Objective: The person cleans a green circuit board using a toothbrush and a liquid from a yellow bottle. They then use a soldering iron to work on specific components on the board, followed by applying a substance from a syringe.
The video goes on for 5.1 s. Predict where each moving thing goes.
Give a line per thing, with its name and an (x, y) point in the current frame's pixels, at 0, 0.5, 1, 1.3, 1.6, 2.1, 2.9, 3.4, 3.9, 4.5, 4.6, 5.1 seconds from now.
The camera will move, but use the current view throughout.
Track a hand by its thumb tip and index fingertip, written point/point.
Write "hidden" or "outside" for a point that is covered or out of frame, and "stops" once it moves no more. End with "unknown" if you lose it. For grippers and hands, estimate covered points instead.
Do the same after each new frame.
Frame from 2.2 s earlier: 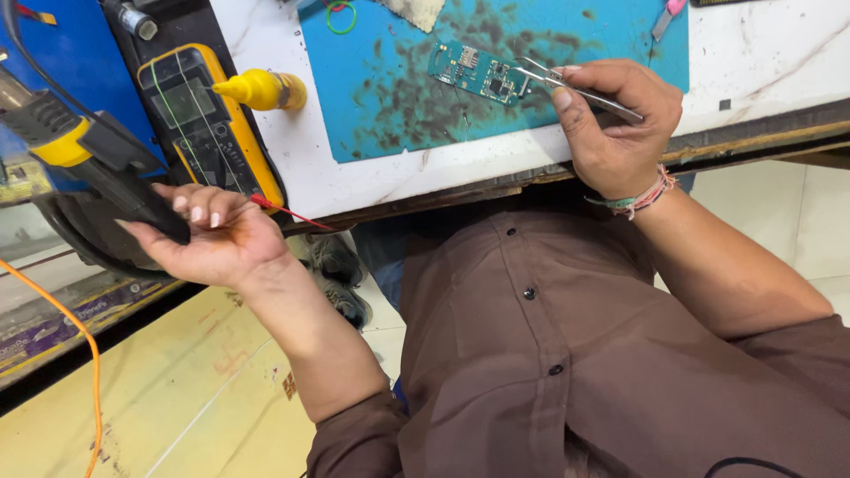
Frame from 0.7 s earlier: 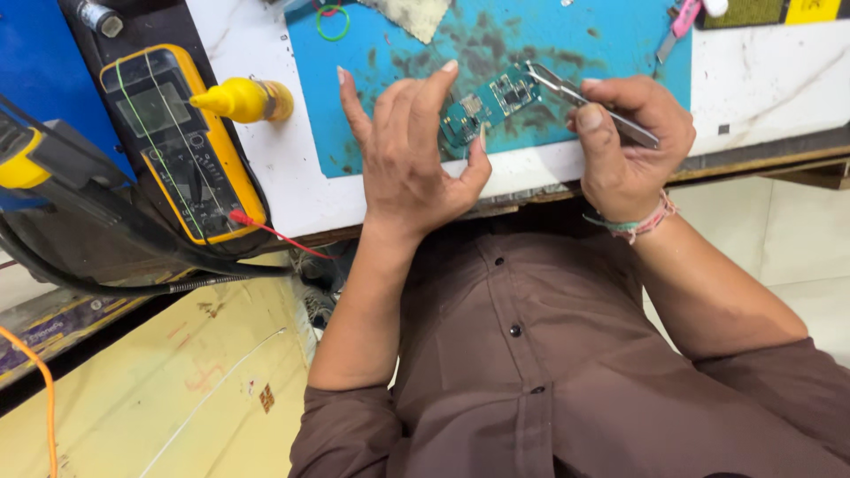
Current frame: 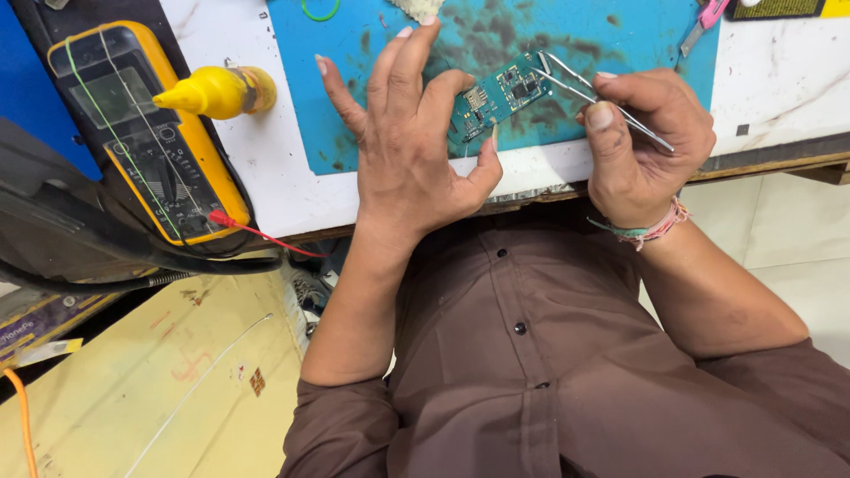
metal tweezers: (606, 105) (598, 103) (592, 106) (590, 104) (591, 105) (613, 107) (616, 118) (610, 106) (607, 102) (590, 97) stops
left hand: (494, 138)/(465, 84) (493, 140)/(465, 95) (492, 136)/(466, 94) (490, 132)/(464, 91) (485, 134)/(463, 95) (486, 137)/(458, 99) (485, 137)/(468, 102) (499, 132)/(466, 82) (500, 135)/(471, 71) stops
right hand: (597, 103)/(604, 83) (576, 105)/(592, 82) (573, 100)/(588, 85) (574, 102)/(588, 87) (574, 100)/(591, 84) (606, 104)/(618, 89) (611, 110)/(621, 102) (599, 98)/(615, 95) (591, 95)/(608, 86) (571, 94)/(589, 85) stops

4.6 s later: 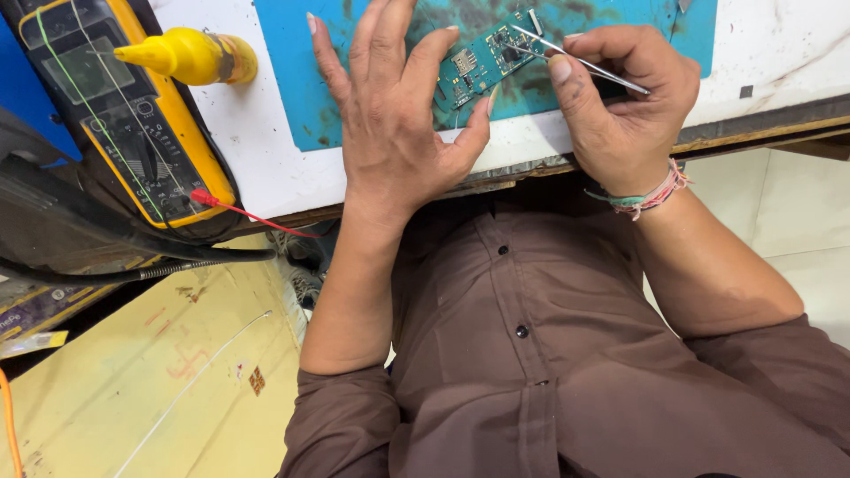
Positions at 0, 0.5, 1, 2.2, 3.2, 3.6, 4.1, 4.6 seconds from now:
left hand: (487, 103)/(450, 39) (487, 103)/(453, 37) (480, 103)/(453, 45) (479, 105)/(453, 57) (483, 102)/(456, 53) (481, 105)/(454, 56) stops

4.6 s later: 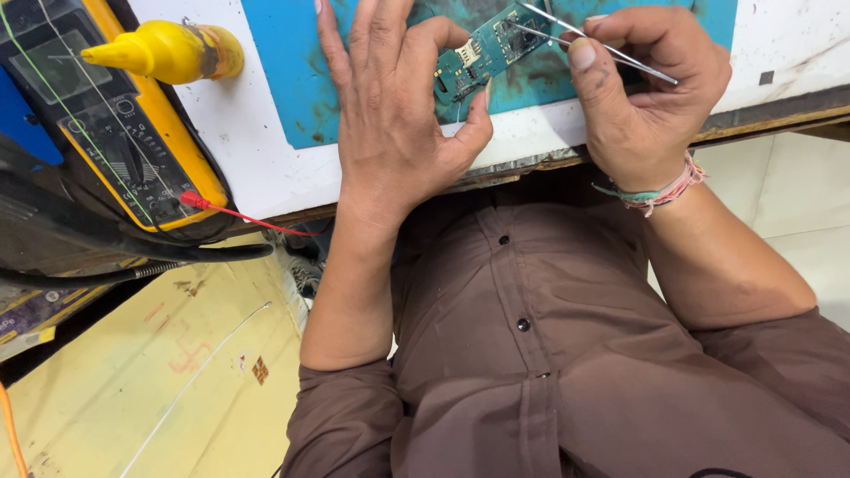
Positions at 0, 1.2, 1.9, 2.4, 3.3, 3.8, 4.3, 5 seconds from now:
metal tweezers: (596, 45) (583, 56) (606, 55) (634, 43) (690, 18) stops
yellow squeeze bottle: (171, 53) (171, 53) (171, 53) (171, 53) (292, 24) (392, 13) (407, 12) (419, 15)
white and pink toothbrush: hidden hidden hidden hidden (749, 25) (734, 37) stops
left hand: (483, 95)/(454, 48) (480, 93)/(457, 38) (480, 94)/(453, 43) (465, 90)/(455, 14) (303, 52)/outside (340, 39)/outside (349, 28)/outside (341, 35)/outside
right hand: (584, 49)/(598, 40) (569, 57)/(581, 46) (585, 50)/(598, 44) unknown

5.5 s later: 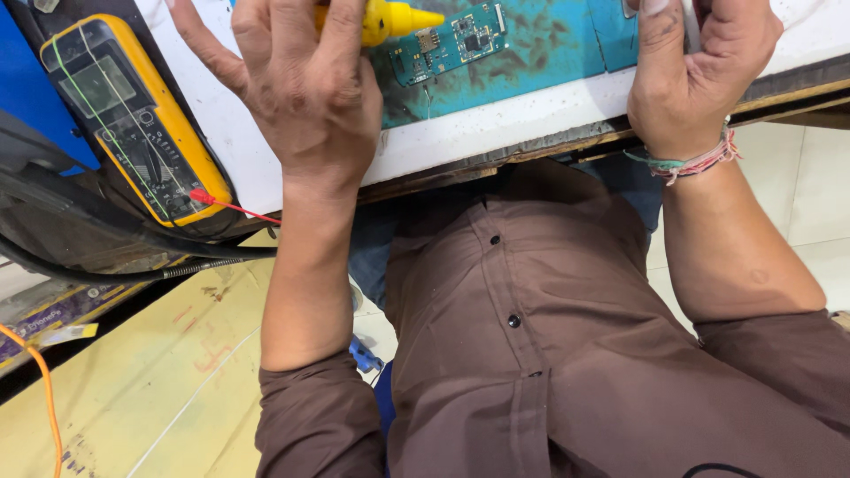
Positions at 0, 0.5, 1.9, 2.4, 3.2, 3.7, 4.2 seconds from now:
green circuit board: (448, 44) (448, 44) (465, 43) (463, 40) (453, 55) stops
yellow squeeze bottle: (368, 20) (189, 49) (257, 146) (257, 146) (257, 146) (288, 114) (308, 99)
white and pink toothbrush: (692, 27) (556, 48) (521, 40) (531, 77) (636, 27) (679, 30) (671, 34)
left hand: (326, 51)/outside (231, 50)/(157, 29) (451, 74)/(436, 29) (449, 74)/(432, 31) (370, 146)/(283, 118) (313, 161)/(266, 145) (307, 116)/(266, 110)
right hand: outside/(642, 2) (588, 73)/(572, 44) (558, 88)/(522, 44) (558, 111)/(525, 69) (629, 30)/(624, 17) (660, 28)/(658, 21) (654, 26)/(649, 22)

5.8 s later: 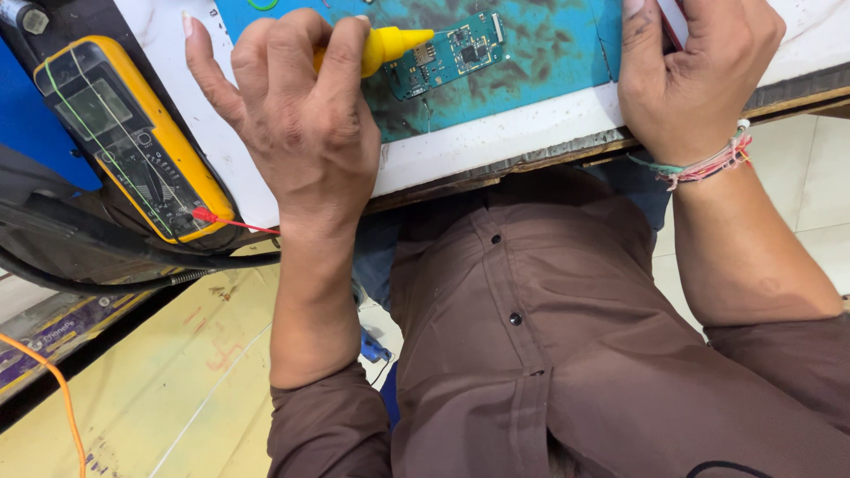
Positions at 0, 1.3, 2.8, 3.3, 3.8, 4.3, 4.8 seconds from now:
green circuit board: (446, 56) (446, 56) (451, 46) (456, 66) (453, 73) (458, 70) (455, 65)
yellow squeeze bottle: (361, 52) (316, 55) (147, 93) stops
white and pink toothbrush: (672, 24) (667, 23) (622, 0) (571, 37) (553, 45) (533, 42) outside
left hand: (327, 80)/(355, 37) (316, 92)/(284, 33) (445, 83)/(415, 25) (445, 91)/(431, 45) stops
right hand: (653, 14)/(641, 1) (647, 9)/outside (651, 50)/(632, 24) (574, 45)/(579, 28) (580, 50)/(583, 28) (533, 52)/(547, 35) (553, 39)/(548, 27)

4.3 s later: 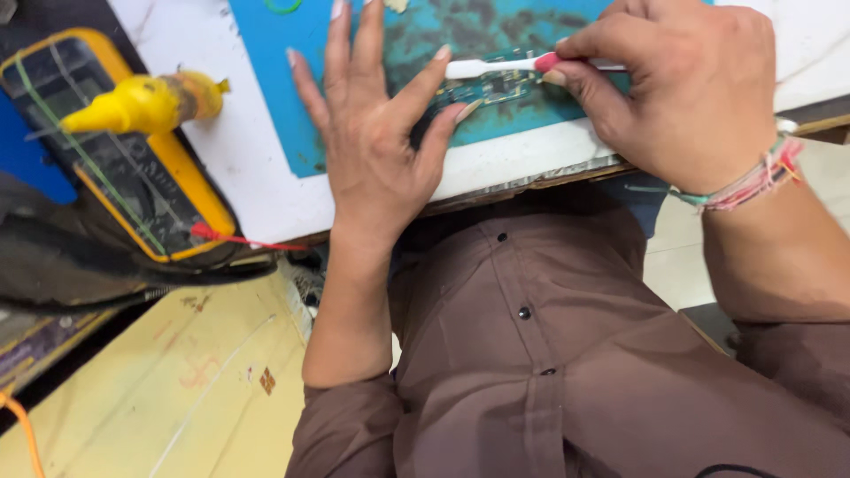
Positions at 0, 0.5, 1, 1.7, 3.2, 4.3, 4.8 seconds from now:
green circuit board: (481, 84) (479, 78) (477, 74) (466, 89) (466, 68) stops
white and pink toothbrush: (564, 62) (614, 8) (635, 15) (595, 37) (542, 58) (502, 96) (505, 86)
left hand: (468, 105)/(452, 55) (468, 104)/(452, 56) (465, 108)/(452, 60) (468, 106)/(456, 59) (497, 126)/(450, 39) (498, 115)/(452, 33) (498, 116)/(451, 31)
right hand: (564, 73)/(579, 57) (579, 59)/(577, 47) (565, 60)/(545, 53) (542, 64)/(508, 62) (559, 52)/(549, 57) (550, 86)/(516, 84) (541, 75)/(519, 74)

